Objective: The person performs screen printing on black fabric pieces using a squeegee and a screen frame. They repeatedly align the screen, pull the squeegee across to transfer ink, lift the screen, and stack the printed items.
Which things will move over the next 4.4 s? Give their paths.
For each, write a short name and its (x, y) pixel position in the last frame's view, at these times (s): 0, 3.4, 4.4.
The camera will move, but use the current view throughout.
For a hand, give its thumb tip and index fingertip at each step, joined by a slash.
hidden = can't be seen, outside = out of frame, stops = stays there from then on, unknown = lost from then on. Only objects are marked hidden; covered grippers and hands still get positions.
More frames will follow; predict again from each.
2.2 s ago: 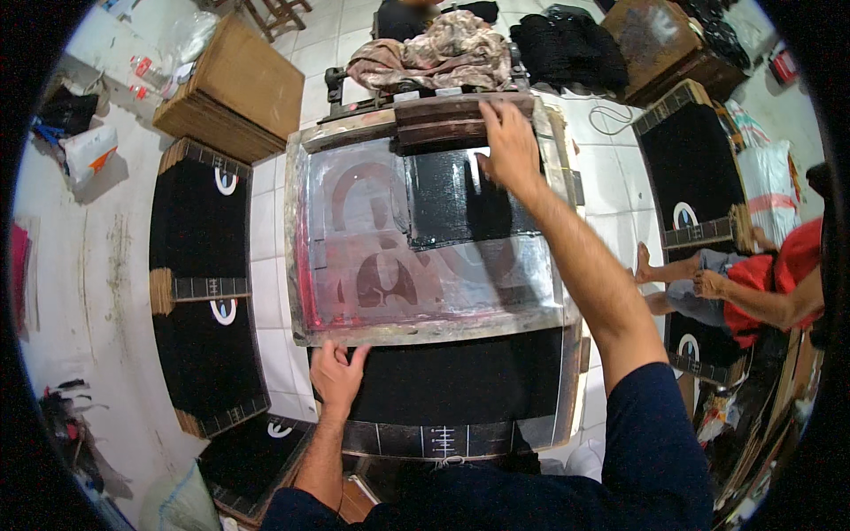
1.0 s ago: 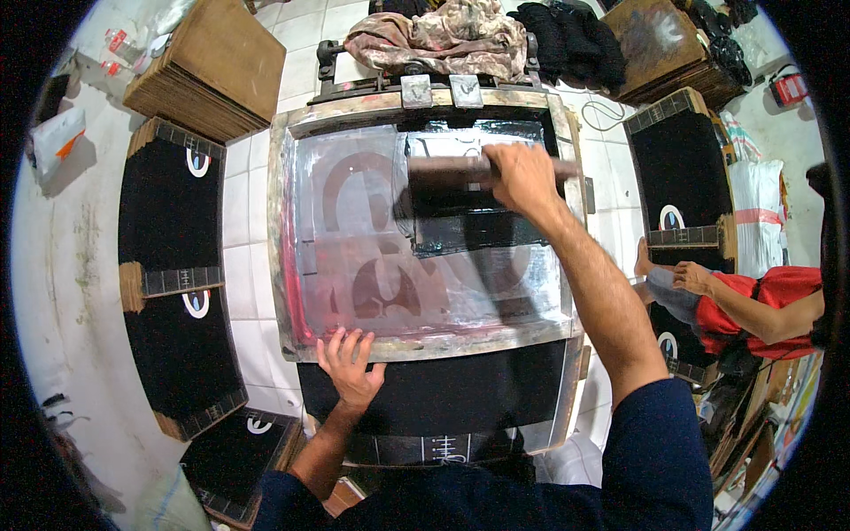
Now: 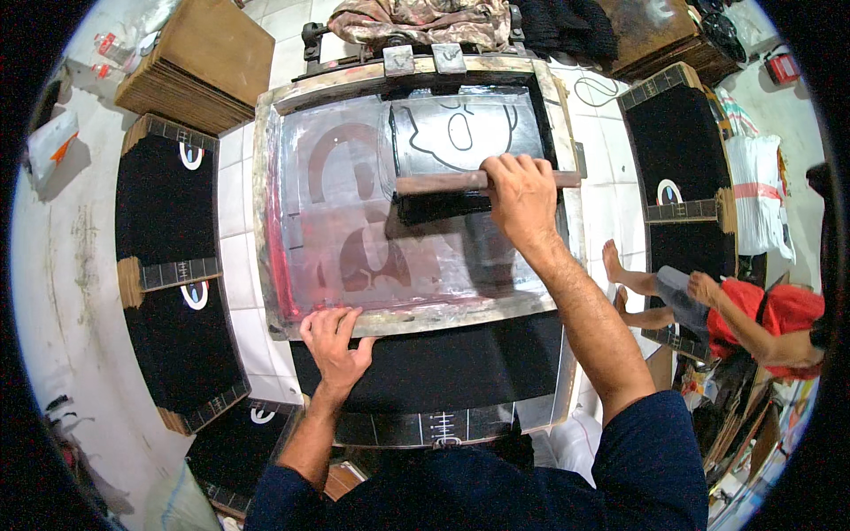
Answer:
wood-framed printing screen: (414, 202) outside outside
board with printed black fabric: (432, 372) (238, 414) (234, 396)
left hand: (372, 333)/(357, 311) outside/(278, 524) (253, 514)/(255, 503)

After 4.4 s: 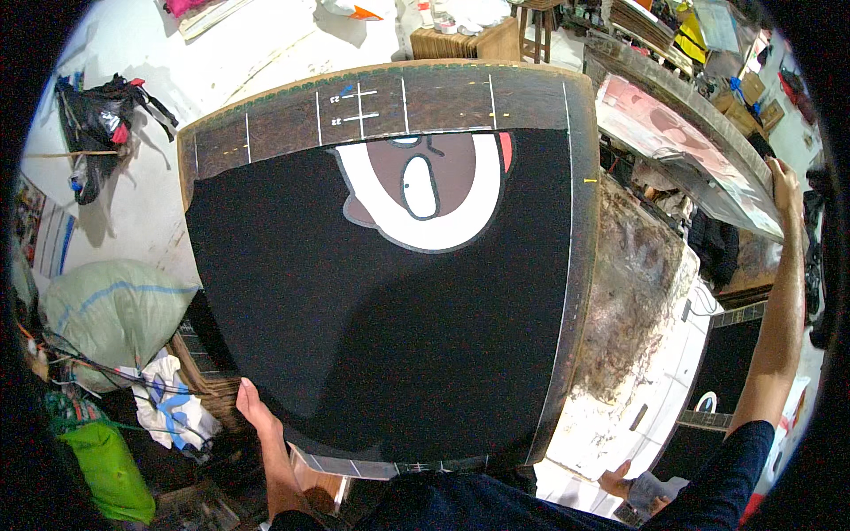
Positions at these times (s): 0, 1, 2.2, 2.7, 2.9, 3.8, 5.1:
wood-framed printing screen: (684, 143) (686, 146) (688, 147) (702, 162) (699, 159) (674, 135) (657, 125)
board with printed black fabric: (396, 279) (599, 298) (732, 410) stops
board with printed black fabric: hidden hidden hidden hidden (449, 287) (323, 224) (565, 325)
left hand: (242, 378)/(253, 373) (403, 274)/(400, 296) (417, 351)/(420, 354) (405, 362)/(414, 361) (402, 359)/(398, 356) (125, 344)/(131, 341) (434, 346)/(419, 339)
right hand: (770, 158)/(773, 159) (768, 156)/(771, 165) (778, 140)/(776, 145) (796, 137)/(789, 143) (788, 135)/(782, 147) (757, 121)/(762, 126) (763, 119)/(762, 122)

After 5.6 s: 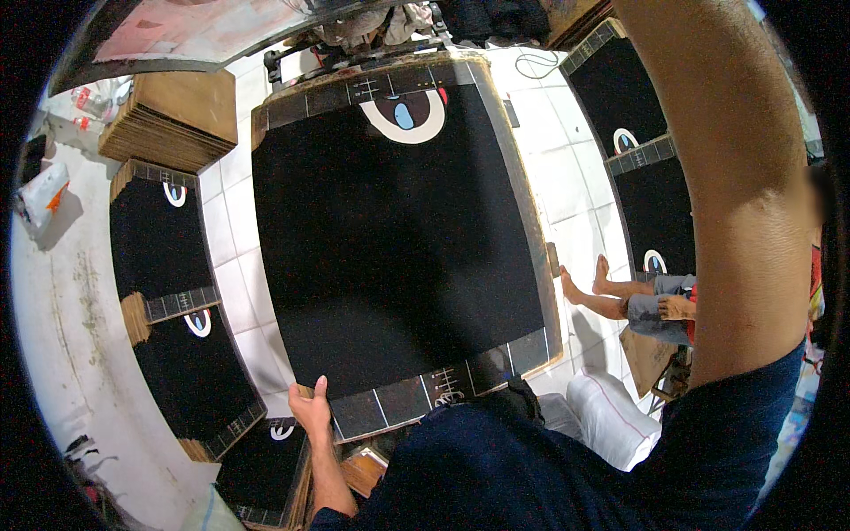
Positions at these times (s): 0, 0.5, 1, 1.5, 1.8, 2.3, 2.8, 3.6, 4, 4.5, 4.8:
wooden squeegee: hidden hidden hidden (396, 64) (396, 64) (415, 105) (428, 142) (415, 123) (402, 74) (422, 126) (401, 80)
wood-framed printing screen: (228, 25) (194, 45) (310, 12) (383, 172) (380, 175) stops
board with printed black fabric: (401, 246) (398, 243) (413, 296) stops
left hand: (322, 378)/(309, 388) (327, 366)/(306, 371) (308, 328)/(280, 328) (299, 286)/(328, 286) (354, 301)/(335, 300) (371, 294)/(359, 270) (374, 292)/(361, 266) (374, 303)/(363, 278) stops

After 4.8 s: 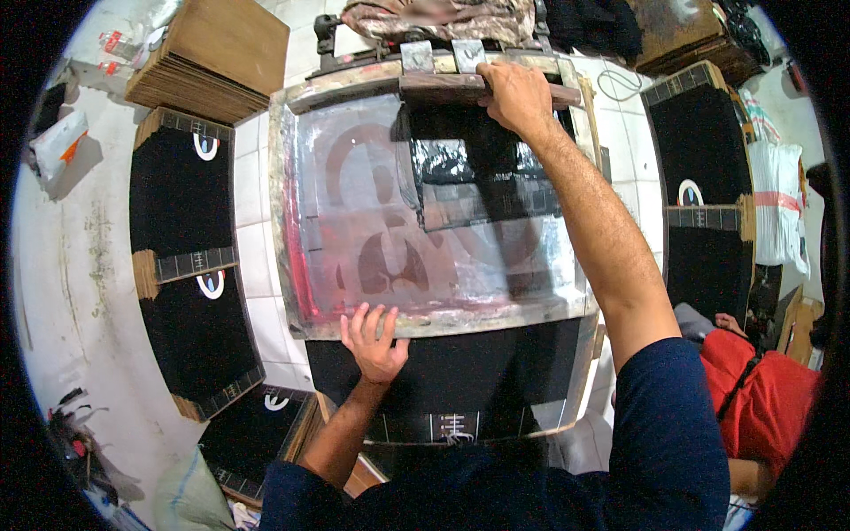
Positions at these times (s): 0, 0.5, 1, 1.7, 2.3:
wooden squeegee: (486, 92) (507, 209) (511, 173) (475, 74) (489, 36)
wood-framed printing screen: (433, 202) (436, 202) (438, 206) (435, 203) (387, 189)
left hand: (401, 332)/(394, 309) (401, 327)/(395, 302) (404, 331)/(392, 312) (402, 336)/(390, 315) (242, 309)/(187, 310)
right hand: (490, 98)/(483, 75) (516, 212)/(507, 194) (522, 179)/(512, 152) (492, 70)/(499, 30) (674, 123)/(671, 94)

